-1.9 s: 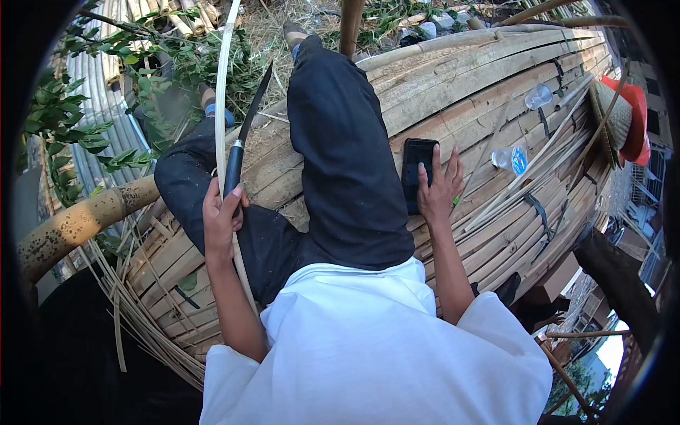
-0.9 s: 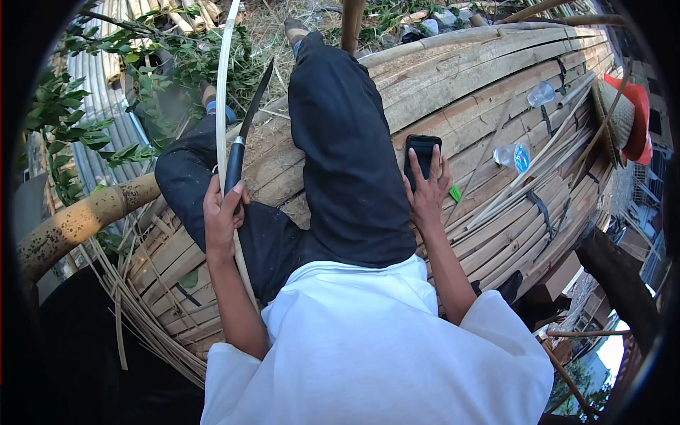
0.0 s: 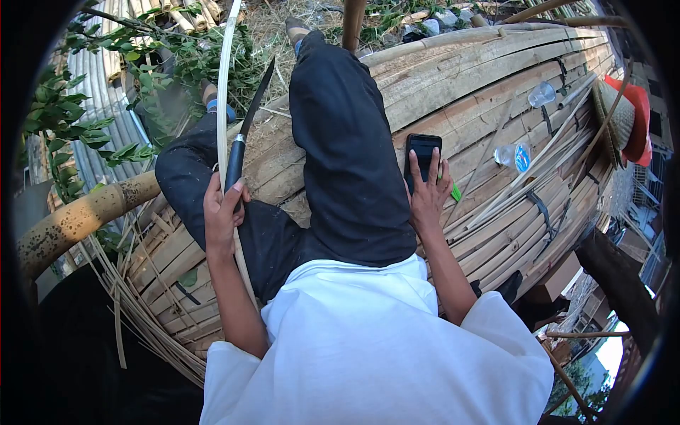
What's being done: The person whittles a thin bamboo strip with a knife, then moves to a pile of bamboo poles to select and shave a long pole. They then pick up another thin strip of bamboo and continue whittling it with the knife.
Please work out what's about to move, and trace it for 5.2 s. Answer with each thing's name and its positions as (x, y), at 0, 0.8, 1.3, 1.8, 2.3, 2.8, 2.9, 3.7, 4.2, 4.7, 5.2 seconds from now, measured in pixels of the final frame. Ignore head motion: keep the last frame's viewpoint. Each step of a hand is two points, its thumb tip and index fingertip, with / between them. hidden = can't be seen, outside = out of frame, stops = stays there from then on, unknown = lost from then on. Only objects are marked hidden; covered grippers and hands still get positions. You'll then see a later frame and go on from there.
large knife with dark handle: hidden (237, 134) (217, 134) (218, 115) (178, 162) (198, 107) (194, 110) (204, 110) (204, 72) (189, 79) (219, 24)
thin pale bamboo strip: hidden (219, 145) (199, 140) (191, 133) (174, 150) (185, 152) (185, 151) (181, 158) (183, 164) (184, 169) (202, 166)
right hand: (402, 177)/(411, 150) (420, 81)/(360, 64) (236, 72)/(241, 92) (209, 144)/(207, 140) (222, 157)/(219, 143) (241, 102)/(245, 93) (238, 115)/(242, 104) (245, 102)/(246, 92) (246, 56)/(254, 50) (209, 104)/(227, 107) (206, 58)/(213, 70)

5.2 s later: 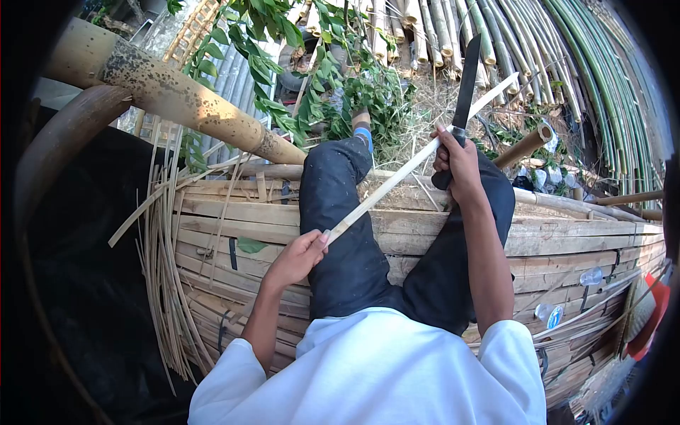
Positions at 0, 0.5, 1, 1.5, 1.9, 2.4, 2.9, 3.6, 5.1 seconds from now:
large knife with dark handle: (462, 110) (461, 101) (412, 123) (411, 133) (426, 131) (433, 125) (434, 126) (452, 118) (445, 133)
thin pale bamboo strip: (382, 191) (370, 182) (367, 176) (374, 180) (379, 179) (384, 177) (388, 179) (395, 174) (371, 186)
left hand: (326, 230)/(325, 250) (315, 223)/(309, 250) (323, 217)/(316, 245) (334, 215)/(326, 243) (338, 211)/(332, 240) (345, 207)/(338, 237) (352, 204)/(344, 234) (360, 208)/(353, 222) (340, 214)/(335, 215)
right hand: (439, 124)/(434, 135) (467, 125)/(459, 133) (436, 151)/(435, 161) (435, 157)/(431, 169) (439, 154)/(435, 168) (441, 153)/(433, 165) (434, 159)/(429, 173) (461, 139)/(453, 151) (466, 147)/(459, 163)

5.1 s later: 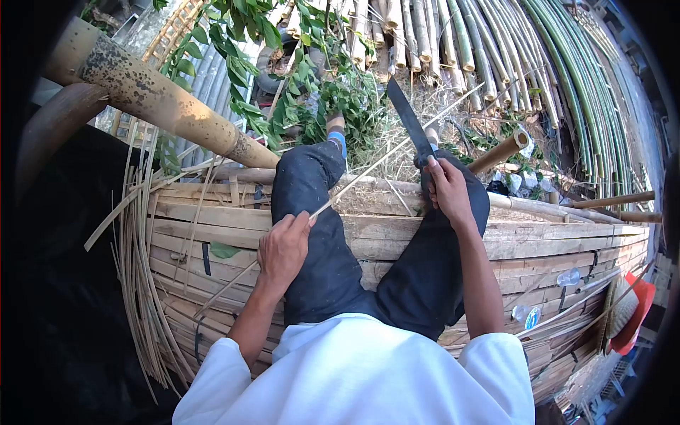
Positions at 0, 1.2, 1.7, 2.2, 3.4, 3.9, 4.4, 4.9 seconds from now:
large knife with dark handle: (419, 138) (408, 148) (415, 147) (391, 155) (336, 183) (371, 157) (343, 178) (342, 185)
left hand: (312, 219)/(306, 220) (334, 208)/(327, 211) (337, 206)/(329, 211) (339, 205)/(331, 209) (334, 201)/(325, 207) (330, 215)/(323, 221) (328, 213)/(321, 217) (331, 219)/(324, 222)
right hand: (440, 152)/(433, 168) (413, 168)/(406, 183) (414, 169)/(409, 186) (403, 177)/(401, 193) (377, 205)/(382, 197) (406, 184)/(410, 180) (392, 194)/(396, 188) (387, 209)/(390, 200)

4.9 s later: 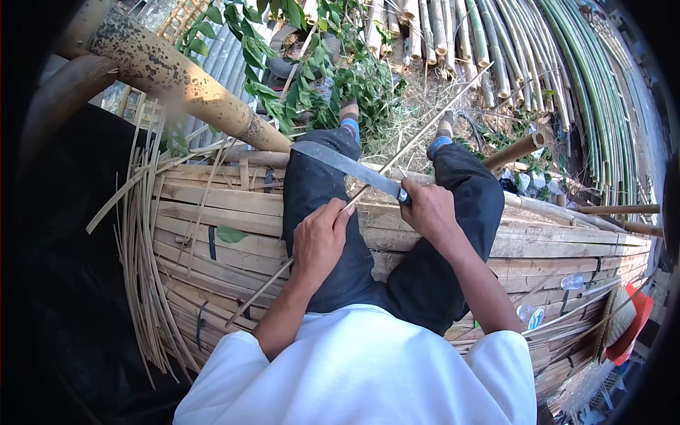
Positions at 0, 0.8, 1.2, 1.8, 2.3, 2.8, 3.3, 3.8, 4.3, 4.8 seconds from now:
large knife with dark handle: (360, 172) (352, 185) (357, 186) (386, 146) (352, 184) (411, 142) (352, 207) (395, 151) (329, 208) (383, 154)
thin pale bamboo strip: (363, 190) (368, 184) (372, 184) (356, 182) (370, 172) (361, 187) (378, 184) (364, 167) (373, 167) (361, 168)
left hand: (349, 207)/(342, 209) (350, 208)/(343, 211) (350, 210)/(346, 212) (332, 216)/(327, 220) (338, 215)/(332, 218) (330, 226)/(324, 231) (344, 225)/(338, 232) (331, 230)/(329, 241) (337, 217)/(339, 234) (327, 225)/(329, 243)
right hand: (405, 200)/(408, 190) (406, 203)/(409, 195) (412, 200)/(416, 190) (429, 178)/(432, 172) (413, 192)/(419, 183) (449, 176)/(452, 168) (404, 215)/(410, 203) (437, 184)/(442, 177) (391, 222)/(392, 208) (426, 187)/(432, 179)

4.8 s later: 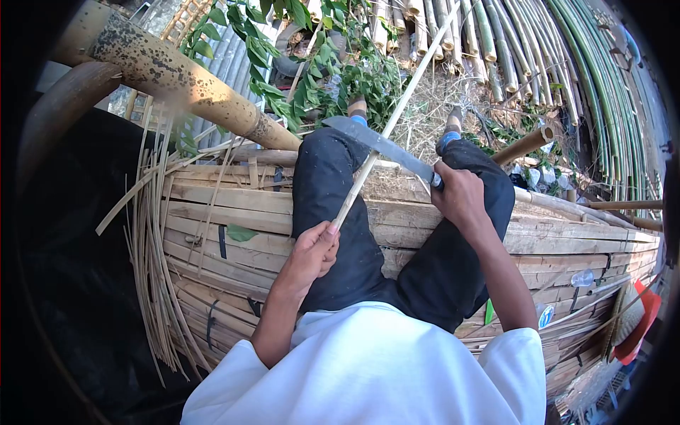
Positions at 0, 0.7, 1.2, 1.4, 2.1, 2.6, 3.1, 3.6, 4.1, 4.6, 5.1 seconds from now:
large knife with dark handle: (391, 151) (344, 203) (358, 199) (361, 199) (472, 134) (445, 140) (348, 187) (400, 131) (370, 166) (396, 135) (448, 107)
thin pale bamboo strip: (369, 165) (382, 166) (386, 170) (388, 170) (377, 176) (377, 154) (384, 170) (376, 172) (382, 175) (380, 173) (391, 186)
left hand: (336, 223)/(338, 241) (352, 216)/(350, 231) (357, 216)/(356, 223) (358, 216)/(360, 218) (344, 228)/(345, 240) (352, 208)/(350, 215) (356, 219)/(358, 215) (346, 222)/(346, 210) (354, 221)/(355, 208) (348, 230)/(347, 218) (341, 250)/(340, 237)
right hand: (435, 183)/(441, 175) (404, 218)/(406, 205) (415, 200)/(419, 188) (418, 199)/(422, 186) (483, 157)/(487, 150) (431, 179)/(439, 189) (399, 211)/(400, 198) (434, 172)/(439, 165) (417, 193)/(421, 185) (439, 168)/(442, 163) (474, 142)/(476, 138)

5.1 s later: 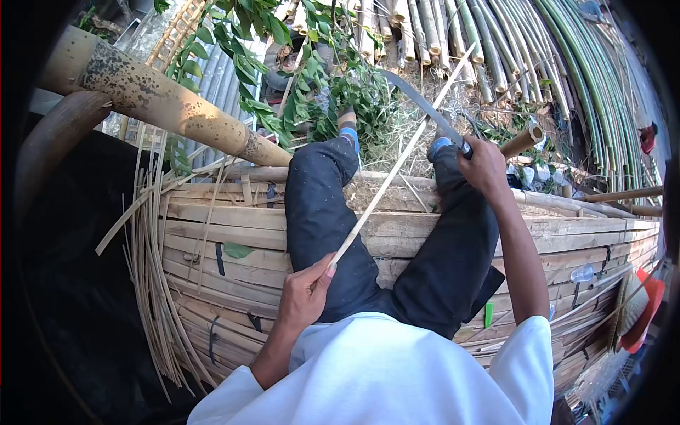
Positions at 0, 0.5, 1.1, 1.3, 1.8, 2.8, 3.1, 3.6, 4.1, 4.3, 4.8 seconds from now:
large knife with dark handle: (433, 115) (448, 118) (396, 186) (408, 164) (445, 228) (527, 345) (520, 362) (525, 364) (380, 266) (229, 257) (170, 294)
thin pale bamboo strip: (376, 200) (357, 168) (292, 138) (367, 164) (384, 124) (573, 308) (566, 342) (554, 332) hidden hidden hidden
left hand: (332, 265)/(332, 252) (320, 236)/(327, 236) (285, 217)/(295, 216) (318, 231)/(323, 221) (360, 189)/(372, 174) (634, 288)/(632, 247) (537, 242)/(535, 218) (304, 245)/(305, 232) (217, 300)/(216, 294) (214, 298)/(212, 293) (191, 308)/(200, 312)
right hand: (461, 148)/(463, 144) (440, 164)/(448, 179) (414, 213)/(420, 211) (401, 218)/(406, 229) (408, 280)/(407, 260) (491, 353)/(480, 355) (496, 365)/(486, 371) (518, 354)/(513, 357) (381, 275)/(384, 268) (247, 272)/(243, 265) (169, 287)/(164, 286)

